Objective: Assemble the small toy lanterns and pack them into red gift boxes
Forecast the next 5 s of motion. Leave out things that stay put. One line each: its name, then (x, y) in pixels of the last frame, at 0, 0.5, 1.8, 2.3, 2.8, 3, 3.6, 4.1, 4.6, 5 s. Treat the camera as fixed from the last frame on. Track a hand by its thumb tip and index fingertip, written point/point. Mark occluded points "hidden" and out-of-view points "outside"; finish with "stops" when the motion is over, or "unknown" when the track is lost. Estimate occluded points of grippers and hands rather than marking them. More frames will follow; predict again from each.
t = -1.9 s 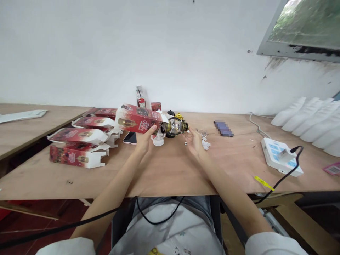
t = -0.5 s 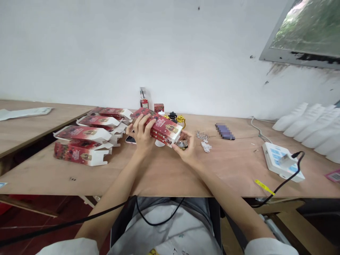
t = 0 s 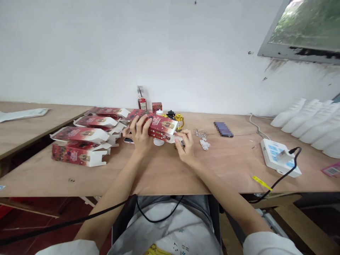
red gift box: (154, 125) (161, 123) (157, 129) (129, 93) (105, 115) (100, 119) stops
bronze toy lantern: (181, 141) (182, 143) (181, 143) (181, 140) (180, 134) (179, 135) (174, 130) (169, 131) (169, 132) (171, 132)
left hand: (151, 127)/(151, 120) (165, 135)/(164, 125) (157, 130)/(159, 123) (111, 104)/(106, 93) unknown
right hand: (177, 140)/(175, 137) (176, 139)/(183, 140) (182, 148)/(174, 144) (182, 135)/(180, 132) (176, 140)/(177, 131) (176, 137)/(178, 130) (177, 133)/(180, 128) (183, 129)/(180, 134) (182, 130)/(181, 135) (191, 127)/(187, 131)

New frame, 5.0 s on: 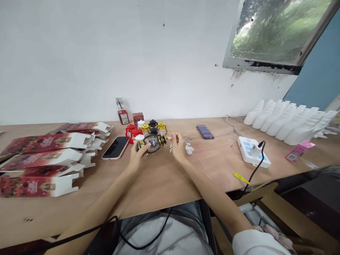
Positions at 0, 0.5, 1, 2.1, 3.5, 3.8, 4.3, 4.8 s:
bronze toy lantern: (152, 143) (154, 145) (155, 146) hidden (154, 154) stops
right hand: (172, 135)/(169, 139) (170, 137)/(167, 143) (189, 131)/(188, 134) (188, 136)/(186, 136) (160, 147)/(160, 150) (174, 131)/(174, 133) (170, 135)/(168, 135) (159, 155)/(156, 155)

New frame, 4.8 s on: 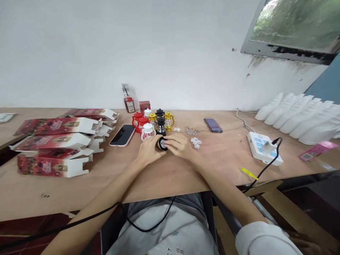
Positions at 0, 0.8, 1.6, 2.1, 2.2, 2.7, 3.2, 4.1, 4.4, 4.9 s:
bronze toy lantern: (160, 144) (159, 143) (159, 143) (158, 143) (158, 143) (159, 144) (158, 150) (157, 159) stops
left hand: (163, 150)/(164, 138) (163, 148)/(161, 138) (162, 149)/(160, 137) (161, 149)/(157, 137) (162, 149)/(157, 137) (162, 150)/(159, 136) (167, 151)/(168, 140) (162, 150)/(173, 151) (163, 153)/(173, 153) (162, 155)/(172, 154)
right hand: (166, 145)/(163, 144) (164, 146)/(160, 145) (164, 146)/(162, 147) (164, 146)/(161, 146) (164, 146)/(161, 146) (165, 146)/(161, 146) (169, 142)/(166, 144) (169, 146)/(165, 148) (172, 145)/(167, 150) (166, 148)/(166, 152)

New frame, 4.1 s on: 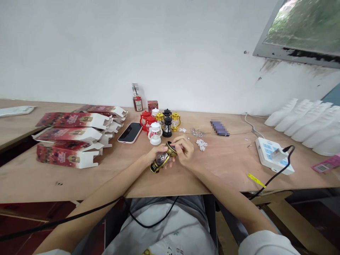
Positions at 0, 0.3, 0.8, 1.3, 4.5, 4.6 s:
left hand: (170, 149)/(179, 151) (170, 152)/(180, 153) (168, 154)/(178, 154) (168, 155)/(177, 155) (163, 140)/(178, 139) (163, 140)/(177, 139)

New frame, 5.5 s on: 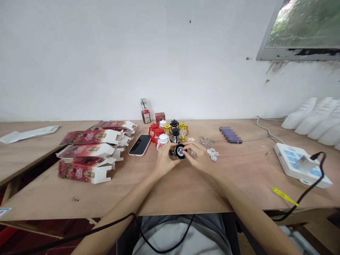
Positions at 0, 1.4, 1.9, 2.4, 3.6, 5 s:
right hand: (185, 150)/(182, 150) (182, 150)/(185, 147) (183, 147)/(186, 147) (188, 144)/(190, 146) (185, 153)/(182, 154) (188, 147)/(190, 149)

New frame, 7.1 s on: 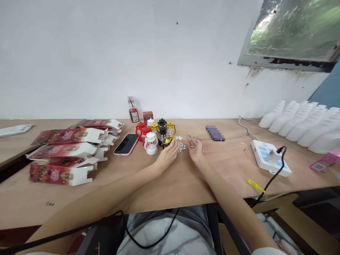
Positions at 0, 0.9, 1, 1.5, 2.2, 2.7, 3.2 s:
bronze toy lantern: (167, 142) (166, 142) (166, 143) (167, 143) (169, 140) (174, 137) (173, 136)
left hand: (172, 152)/(181, 145) (161, 151)/(178, 148) (161, 152)/(178, 151) (163, 152)/(176, 148) (175, 160)/(174, 160) (156, 130)/(156, 124) (158, 135)/(162, 129)
right hand: (195, 141)/(194, 140) (192, 141)/(189, 139) (192, 141)/(188, 139) (189, 141)/(185, 138) (178, 145)/(179, 136) (171, 141)/(178, 132) (171, 139)/(174, 134)

